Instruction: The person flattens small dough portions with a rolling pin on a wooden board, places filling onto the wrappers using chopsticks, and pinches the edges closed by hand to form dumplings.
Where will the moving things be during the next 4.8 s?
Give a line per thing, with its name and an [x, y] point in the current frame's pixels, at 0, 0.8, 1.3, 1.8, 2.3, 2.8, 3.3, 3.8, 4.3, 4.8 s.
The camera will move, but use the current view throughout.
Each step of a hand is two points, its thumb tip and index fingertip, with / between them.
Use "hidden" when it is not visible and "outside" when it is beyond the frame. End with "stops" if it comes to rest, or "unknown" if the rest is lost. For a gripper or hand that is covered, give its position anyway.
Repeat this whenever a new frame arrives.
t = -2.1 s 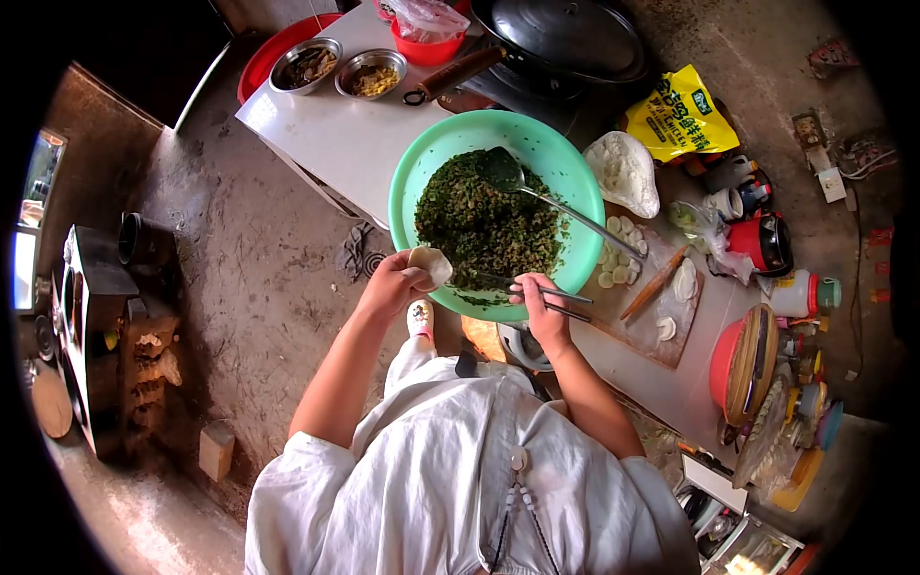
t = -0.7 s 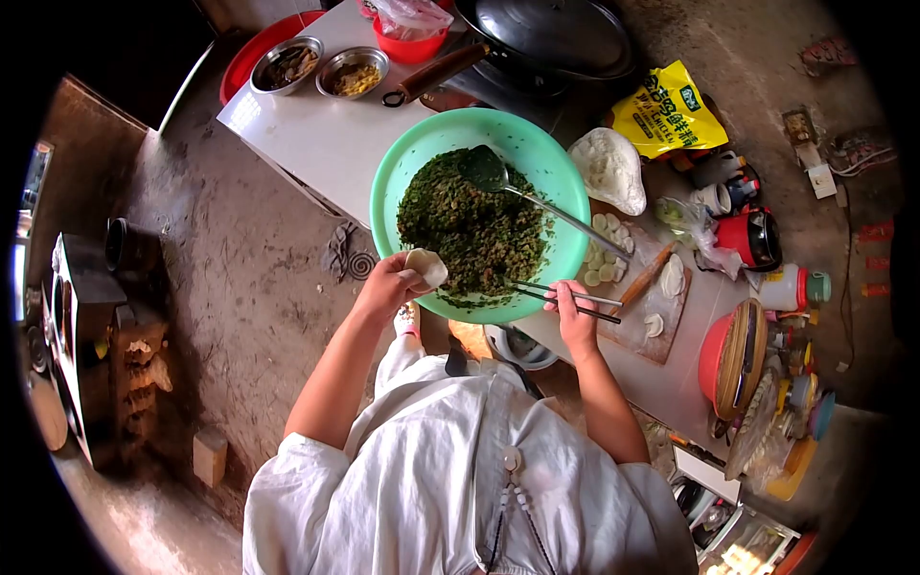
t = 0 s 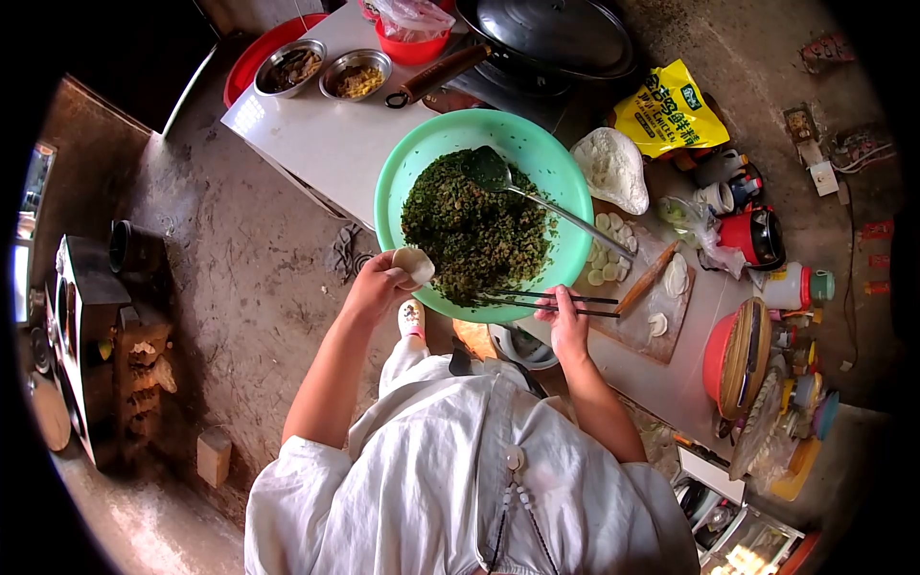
pair of dark chopsticks: [549, 303] [547, 347] [603, 318] [601, 291] [551, 310] [565, 299] [558, 338] [592, 281] stops
white dumpling wrapper: [413, 264] [484, 257] [476, 263] [444, 260] [416, 265] [424, 269] [486, 256] [482, 264] stops
left hand: [410, 276]/[418, 254] [476, 268]/[489, 245] [449, 225]/[492, 244] [411, 225]/[459, 244] [383, 235]/[428, 246] [393, 239]/[434, 251] [453, 219]/[500, 235] [453, 219]/[500, 244] stops
right hand: [563, 287]/[548, 293] [540, 349]/[544, 341] [637, 312]/[618, 311] [610, 273]/[593, 275] [553, 295]/[540, 300] [586, 286]/[568, 288] [571, 351]/[564, 344] [637, 269]/[619, 272] [631, 264]/[614, 272] [632, 267]/[612, 275]

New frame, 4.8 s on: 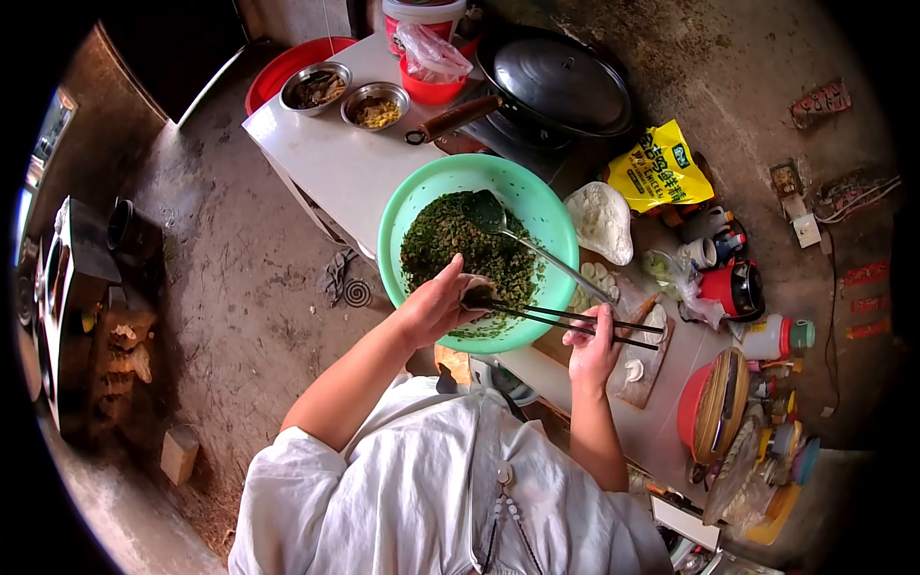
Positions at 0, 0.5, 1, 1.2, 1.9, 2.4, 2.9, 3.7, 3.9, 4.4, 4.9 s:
pair of dark chopsticks: [571, 321] [562, 314] [573, 318] [568, 318] [561, 325] [564, 325] [574, 325] [561, 319] [565, 321] [523, 365] [532, 394]
white dumpling wrapper: [479, 295] [484, 299] [492, 304] [490, 305] [477, 313] [475, 311] [475, 309] [475, 311] [474, 308] [448, 284] [499, 303]
left hand: [458, 255]/[494, 280] [451, 250]/[500, 282] [456, 249]/[503, 284] [458, 251]/[506, 286] [449, 259]/[496, 296] [446, 257]/[496, 294] [445, 257]/[491, 294] [447, 261]/[492, 295] [450, 262]/[492, 294] [421, 246]/[463, 269] [467, 255]/[514, 284]
right hand: [609, 307]/[591, 314] [605, 306]/[594, 312] [612, 312]/[602, 319] [609, 315]/[600, 321] [599, 313]/[589, 320] [603, 313]/[590, 319] [619, 307]/[606, 314] [602, 307]/[588, 312] [603, 308]/[589, 313] [507, 347]/[508, 342] [523, 331]/[531, 321]

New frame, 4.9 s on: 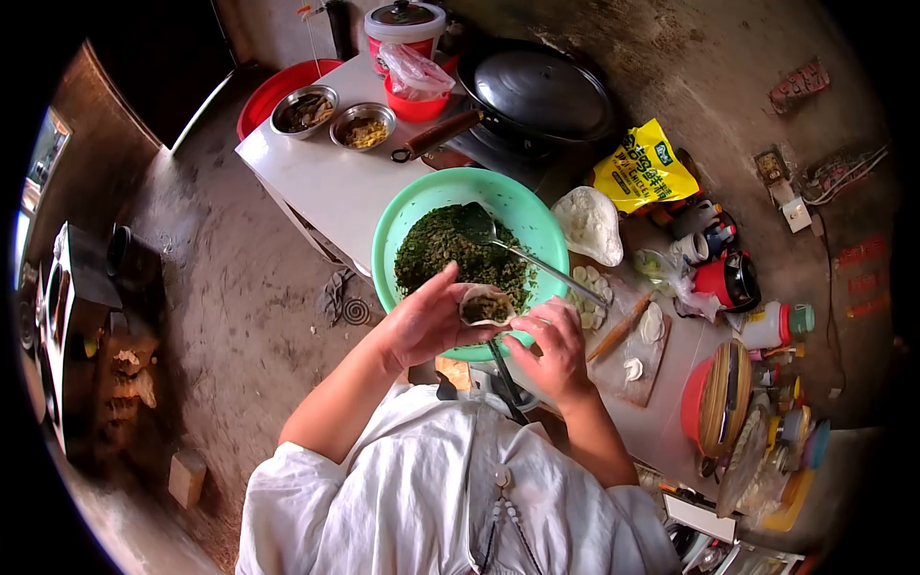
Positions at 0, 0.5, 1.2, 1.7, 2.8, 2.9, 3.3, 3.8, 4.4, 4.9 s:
white dumpling wrapper: [487, 308] [492, 313] [506, 315] [492, 309] [496, 318] [497, 318] [507, 326] [492, 339] [489, 341] [496, 349]
left hand: [453, 264]/[501, 289] [500, 323]/[509, 299] [482, 310]/[502, 291] [471, 303]/[492, 285] [497, 328]/[504, 291] [497, 330]/[503, 292] [500, 336]/[509, 296] [497, 362]/[505, 307] [495, 372]/[512, 290] [499, 374]/[523, 294]
right hand: [513, 333]/[519, 323] [510, 316]/[521, 309] [521, 331]/[532, 305] [514, 321]/[522, 306] [508, 330]/[518, 305] [509, 329]/[520, 305] [520, 329]/[526, 317] [508, 341]/[516, 331] [498, 351]/[505, 344] [497, 350]/[503, 345]

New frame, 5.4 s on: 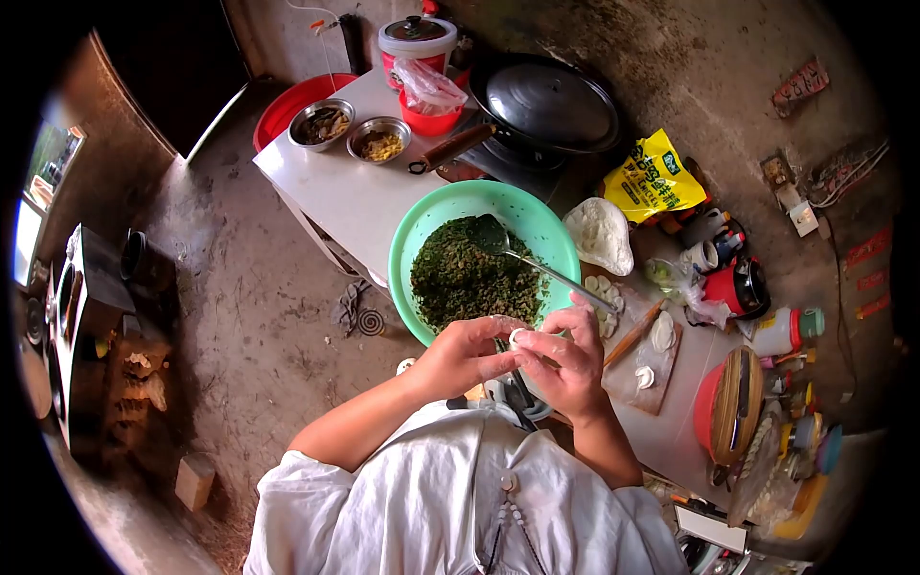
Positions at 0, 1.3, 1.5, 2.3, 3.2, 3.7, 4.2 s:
white dumpling wrapper: [517, 339] [504, 346] [510, 349] [502, 336] [509, 310] [520, 302] [518, 317]
left hand: [522, 358]/[528, 333] [514, 363]/[516, 350] [511, 354]/[513, 349] [505, 330]/[507, 319] [510, 315]/[510, 290] [517, 313]/[514, 289] [520, 321]/[525, 291]
right hand: [520, 349]/[525, 342] [515, 334]/[519, 332] [521, 330]/[529, 327] [520, 325]/[535, 331] [538, 313]/[539, 327] [544, 315]/[551, 333] [546, 322]/[552, 332]

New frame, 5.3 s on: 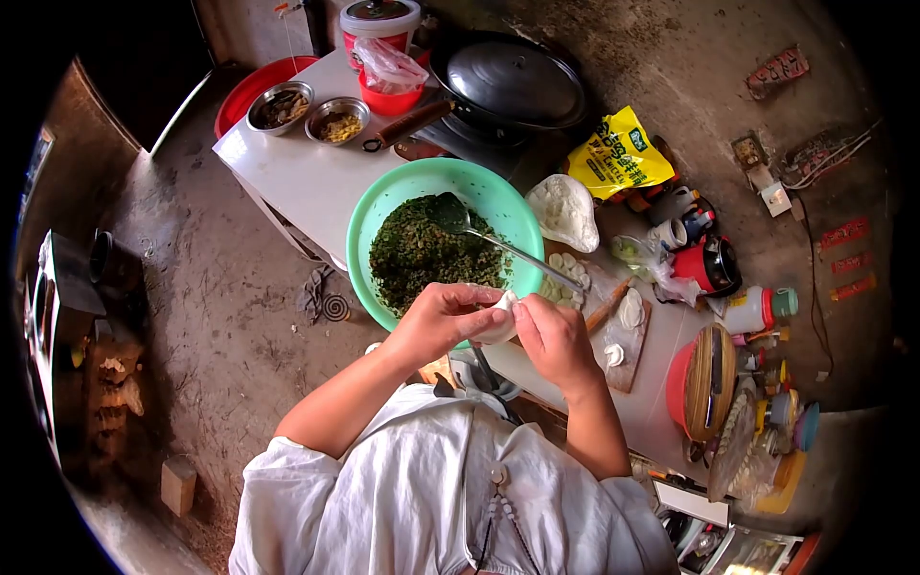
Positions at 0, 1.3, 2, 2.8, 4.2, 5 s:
pair of dark chopsticks: [487, 371] [487, 371] [487, 371] [487, 371] [512, 304] [511, 320]
white dumpling wrapper: [497, 318] [516, 352] [600, 362] hidden [623, 365] [623, 365]
white dumpling wrapper: hidden [634, 310] [634, 310] [626, 305] [371, 276] [377, 296]
left hand: [502, 316]/[506, 302] [555, 312]/[576, 331] [577, 362]/[580, 378] [556, 371]/[563, 380] [358, 269]/[372, 258] [372, 297]/[382, 279]
right hand: [516, 308]/[526, 315] [566, 364]/[576, 339] [626, 367]/[628, 358] [640, 296]/[643, 294] [499, 291]/[493, 292] [515, 304]/[504, 310]

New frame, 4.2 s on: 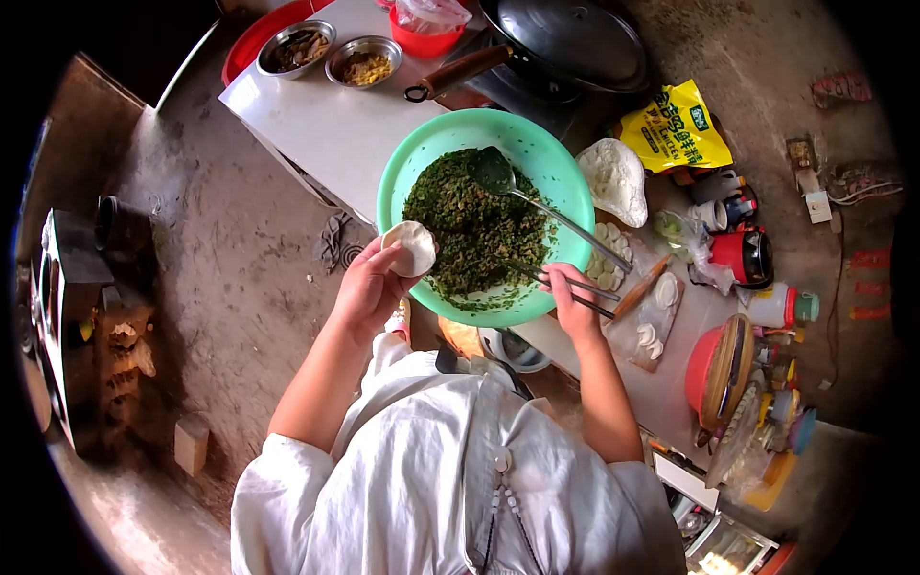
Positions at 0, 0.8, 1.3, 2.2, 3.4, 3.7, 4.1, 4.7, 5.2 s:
pair of dark chopsticks: [566, 287] [558, 300] [548, 310] [556, 358] [555, 309] [584, 306] [586, 349] [603, 310] [579, 297]
white dumpling wrapper: [410, 249] [417, 272] [414, 283] [494, 258] [428, 264] [460, 268] [488, 263] [480, 262] [488, 274]
left hand: [397, 243]/[412, 228] [414, 277]/[424, 254] [413, 294]/[421, 268] [486, 271]/[505, 246] [411, 253]/[434, 247] [446, 255]/[469, 251] [475, 248]/[500, 247] [459, 243]/[493, 242] [466, 244]/[498, 251]
right hand: [554, 272]/[546, 272] [566, 284]/[552, 289] [566, 298]/[552, 302] [549, 361]/[553, 351] [575, 299]/[562, 302] [610, 299]/[593, 297] [596, 344]/[585, 338] [615, 297]/[598, 294] [624, 292]/[605, 295]

